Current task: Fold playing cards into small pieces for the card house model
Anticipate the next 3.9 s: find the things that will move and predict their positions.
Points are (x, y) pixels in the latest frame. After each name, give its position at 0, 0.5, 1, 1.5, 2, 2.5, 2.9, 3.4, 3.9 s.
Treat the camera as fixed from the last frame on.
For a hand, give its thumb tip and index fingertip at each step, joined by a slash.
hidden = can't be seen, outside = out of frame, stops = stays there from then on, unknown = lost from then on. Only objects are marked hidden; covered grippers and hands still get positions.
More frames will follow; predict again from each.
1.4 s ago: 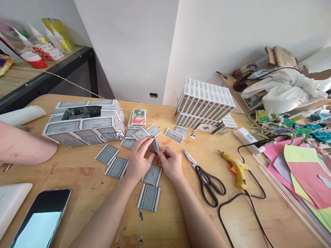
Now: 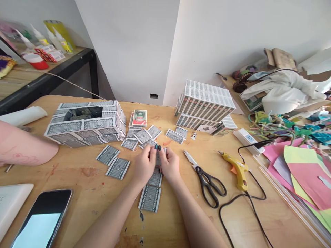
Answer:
folded patterned playing card: (158, 156) (158, 157) (161, 155) (158, 158) (159, 159) (160, 164) (160, 166) (160, 168) (154, 168)
folded patterned playing card: (154, 177) (154, 177) (154, 177) (154, 177) (154, 177) (154, 177) (149, 170) (142, 162) (141, 156)
folded patterned playing card: (148, 143) (148, 143) (148, 143) (148, 143) (150, 142) (160, 148) (156, 152) stops
left hand: (155, 148)/(155, 154) (154, 147)/(153, 160) (157, 151)/(154, 161) (154, 150)/(153, 147) (156, 154)/(160, 147) (158, 156)/(163, 151) (160, 180)/(164, 170) (141, 176)/(153, 166) (146, 124)/(134, 115)
right hand: (161, 148)/(163, 159) (164, 148)/(165, 162) (167, 148)/(165, 162) (163, 150)/(164, 150) (176, 140)/(174, 136) (180, 139)/(176, 138) (163, 156)/(155, 149) (169, 167)/(163, 161) (153, 180)/(156, 161)

